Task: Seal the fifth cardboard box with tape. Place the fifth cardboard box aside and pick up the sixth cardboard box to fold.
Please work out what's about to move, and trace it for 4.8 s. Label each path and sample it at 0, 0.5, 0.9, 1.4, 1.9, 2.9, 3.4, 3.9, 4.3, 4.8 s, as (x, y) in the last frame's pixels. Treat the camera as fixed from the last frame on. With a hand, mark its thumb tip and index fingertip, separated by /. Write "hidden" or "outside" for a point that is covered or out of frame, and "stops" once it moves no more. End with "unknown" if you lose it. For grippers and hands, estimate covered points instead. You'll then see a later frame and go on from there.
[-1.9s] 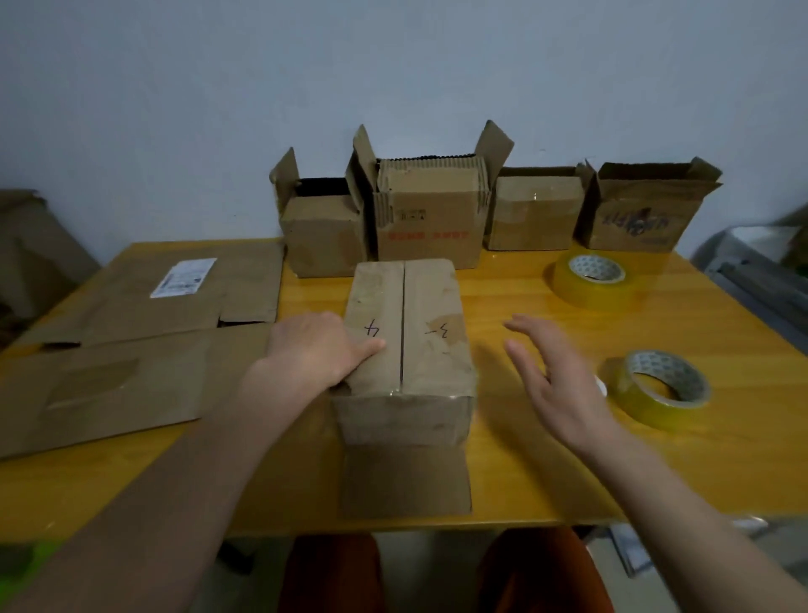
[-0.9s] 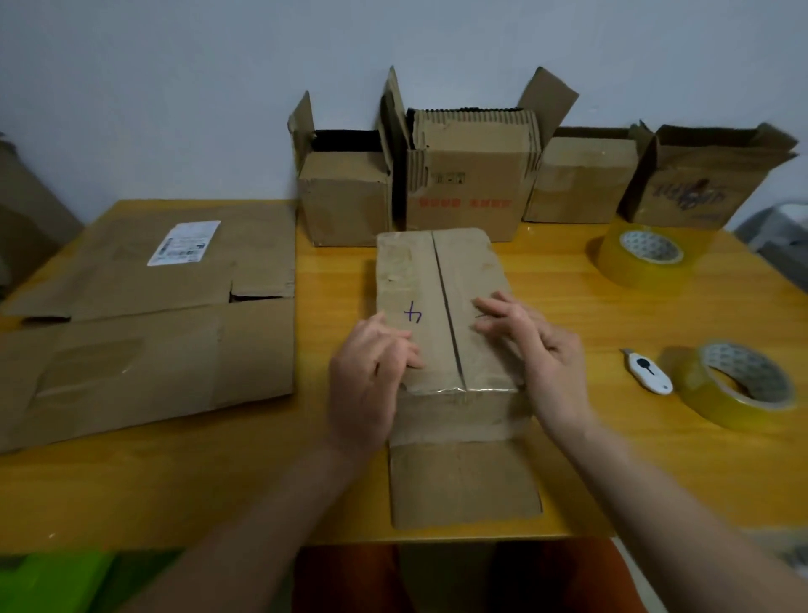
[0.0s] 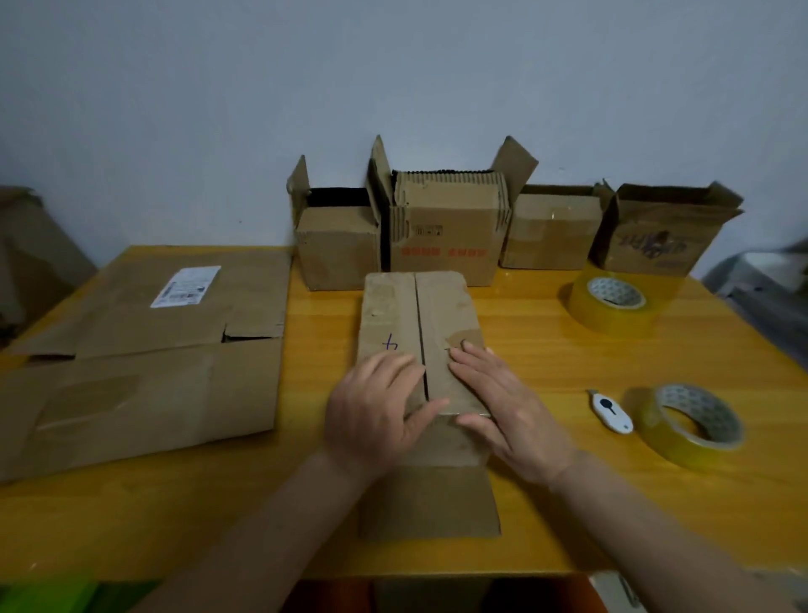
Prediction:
small long cardboard box with handwritten numbers: (423, 367) (406, 373) (360, 380) (393, 372) (403, 383) (156, 243) (183, 249) (200, 223) (192, 237) (171, 273)
larger cardboard box with white shipping label: (158, 351) (158, 351) (158, 351) (158, 351) (158, 351) (158, 351) (142, 366) (14, 421) (94, 405) (395, 364)
left hand: (443, 388)/(416, 370) (460, 423)/(406, 335) (373, 401)/(320, 333) (357, 446)/(343, 470) (237, 303)/(263, 320) (78, 266)/outside (80, 415)/(93, 429) outside outside (212, 440)/(219, 462)
right hand: (451, 408)/(449, 359) (512, 400)/(519, 379) (411, 377)/(403, 401) (448, 407)/(397, 336) (572, 367)/(631, 336) (234, 248)/(264, 229) (200, 295)/(176, 285) (208, 266)/(202, 259) (198, 238)/(211, 220) (517, 344)/(506, 334)

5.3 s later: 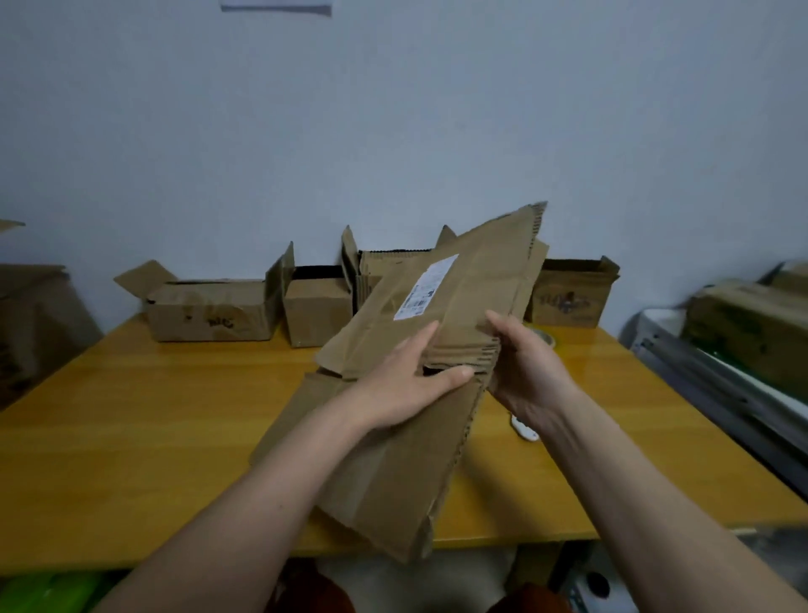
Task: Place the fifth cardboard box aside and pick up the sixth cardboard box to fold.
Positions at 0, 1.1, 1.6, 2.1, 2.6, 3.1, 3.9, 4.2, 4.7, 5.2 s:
larger cardboard box with white shipping label: (404, 373) (394, 304) (395, 405) (372, 414) (387, 418) (403, 422) (409, 445) (395, 429) (338, 405) (379, 384)
left hand: (478, 366)/(444, 317) (323, 209)/(324, 198) (255, 343)/(260, 341) (271, 384)/(267, 347) (374, 422)/(352, 344) (349, 378)/(277, 325) (446, 492)/(423, 390) (351, 491)/(393, 364) (397, 445)/(388, 331) (472, 400)/(433, 309)
right hand: (482, 314)/(458, 311) (427, 295)/(414, 288) (507, 289)/(507, 294) (477, 318)/(477, 320) (481, 315)/(476, 306) (482, 339)/(476, 294) (440, 350)/(439, 378) (423, 343)/(424, 354) (395, 325)/(399, 314) (489, 320)/(486, 319)

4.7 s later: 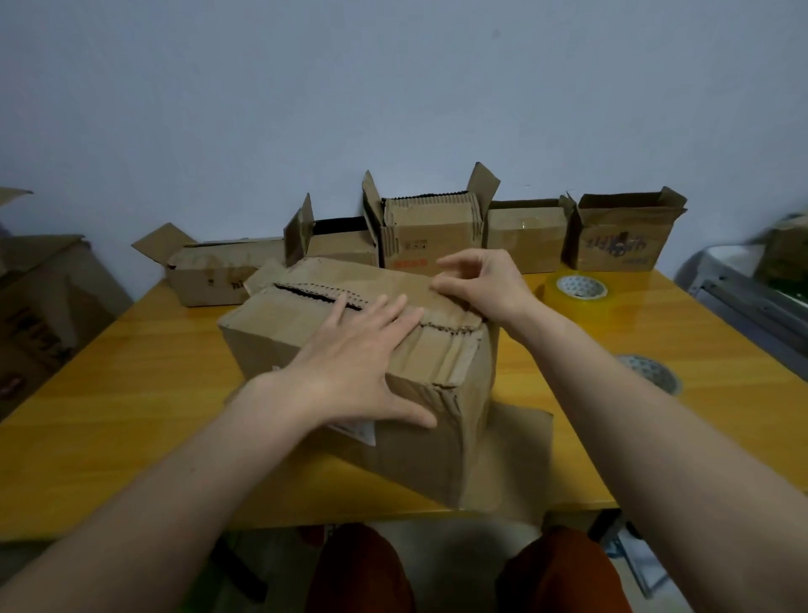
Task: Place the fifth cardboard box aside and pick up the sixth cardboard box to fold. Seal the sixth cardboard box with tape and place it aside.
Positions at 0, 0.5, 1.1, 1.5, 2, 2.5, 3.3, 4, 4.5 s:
larger cardboard box with white shipping label: (372, 373) (414, 348) (416, 346) (401, 341) (413, 350) stops
thinner roll of yellowish packing tape: (649, 378) (649, 378) (634, 383) (629, 325) (464, 213) (419, 231) (337, 202) (304, 244) (286, 252)
left hand: (442, 419)/(424, 290) (527, 366)/(474, 261) (553, 350)/(498, 275) (541, 348)/(489, 273) (460, 241)/(426, 205) (413, 251)/(404, 228) (326, 246)/(335, 246) (264, 286)/(268, 298) (264, 301)/(270, 309)
right hand: (431, 281)/(434, 268) (539, 270)/(534, 269) (624, 372)/(633, 362) (615, 360)/(613, 340) (474, 269)/(479, 258) (450, 276)/(447, 252) (391, 229)/(382, 200) (375, 238)/(368, 245) (359, 247)/(356, 247)

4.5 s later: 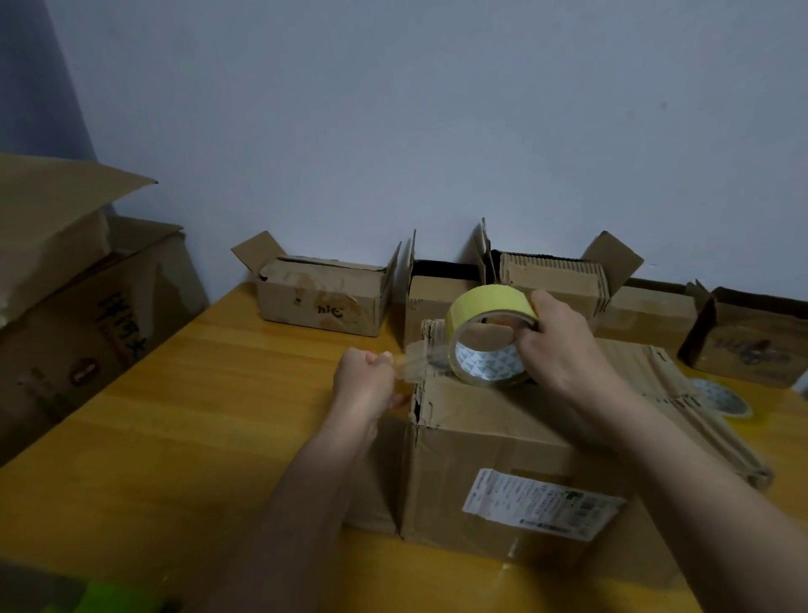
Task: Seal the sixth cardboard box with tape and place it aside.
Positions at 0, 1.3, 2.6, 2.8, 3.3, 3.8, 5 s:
larger cardboard box with white shipping label: (555, 449) (542, 445) (523, 415) (522, 411) (541, 406) (548, 403) (573, 404)
thinner roll of yellowish packing tape: (491, 335) (446, 308) (432, 309) (450, 313) (473, 313) (502, 308) (714, 288)
left hand: (384, 352)/(389, 362) (377, 344)/(391, 359) (380, 372)/(401, 375) (391, 376)/(408, 384) (423, 364)/(396, 332) (504, 376)/(442, 295) (577, 409)/(511, 312)
right hand: (521, 321)/(515, 319) (467, 282)/(470, 289) (481, 288)/(465, 278) (498, 296)/(481, 294) (511, 294)/(495, 297) (530, 299)/(518, 305) (714, 273)/(717, 243)

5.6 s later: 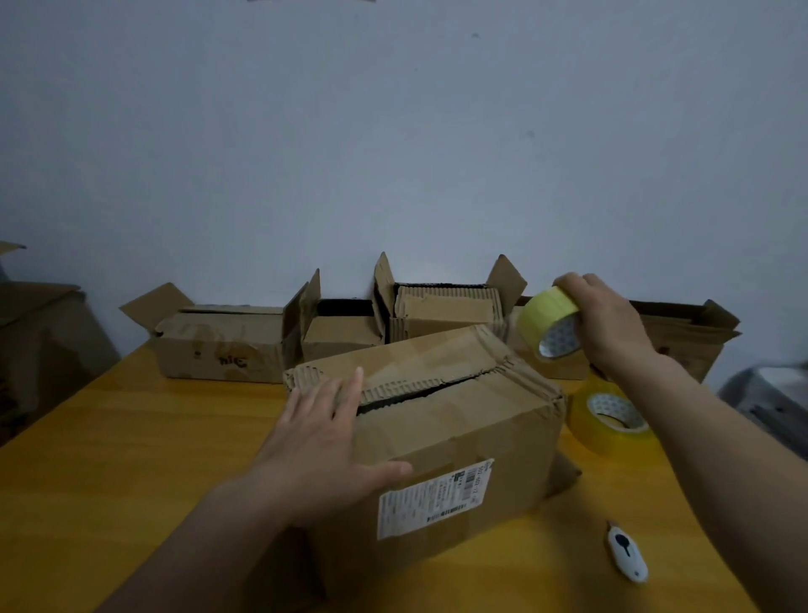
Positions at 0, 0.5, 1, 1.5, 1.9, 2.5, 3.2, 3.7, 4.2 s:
larger cardboard box with white shipping label: (429, 449) (425, 446) (234, 476) (282, 470) (289, 454) stops
thinner roll of yellowish packing tape: (553, 324) (539, 355) (421, 465) outside outside (407, 581) (399, 606) outside outside
small white box cutter: (626, 554) (626, 554) (626, 554) (626, 554) (626, 554) (614, 536) (439, 449) (536, 534) hidden
left hand: (412, 459)/(361, 357) (403, 469)/(360, 357) (395, 481)/(381, 381) (307, 481)/(341, 411) (389, 550)/(338, 523) (387, 529)/(361, 510) (367, 533)/(370, 540) (456, 559)/(453, 563) (491, 590)/(485, 599)
right hand: (576, 311)/(559, 285) (551, 353)/(533, 331) (430, 431)/(419, 426) (404, 564)/(423, 588) (405, 569)/(407, 569) (612, 532)/(622, 552) (445, 457)/(438, 443) (508, 504)/(504, 482) (494, 571)/(482, 530)

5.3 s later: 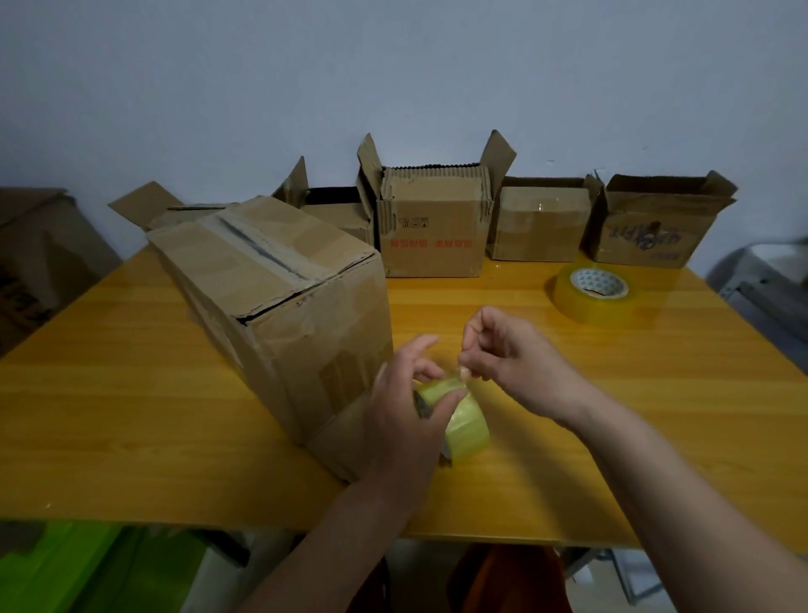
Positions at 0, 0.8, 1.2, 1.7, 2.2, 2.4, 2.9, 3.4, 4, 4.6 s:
larger cardboard box with white shipping label: (280, 312) (280, 312) (280, 312) (288, 313) (257, 338) (280, 358) (303, 356) (340, 366) (392, 334) (380, 346)
thinner roll of yellowish packing tape: (454, 418) (553, 407) (614, 373) (632, 412) (632, 412) (632, 412) (632, 412) (632, 412) (632, 412) (632, 425)
left hand: (467, 388)/(445, 340) (548, 353)/(542, 352) (590, 360)/(568, 286) (321, 313)/(277, 257) (265, 354)/(225, 286) (265, 377)/(256, 348) (277, 374)/(278, 359) (310, 457)/(286, 380) (413, 393)/(403, 322) (566, 436)/(545, 367)
right hand: (460, 353)/(467, 350) (550, 361)/(543, 325) (610, 390)/(605, 336) (432, 321)/(435, 276) (266, 359)/(274, 284) (303, 338)/(325, 334) (259, 313)/(262, 283) (280, 227)/(299, 241) (513, 263)/(512, 245) (627, 447)/(618, 410)

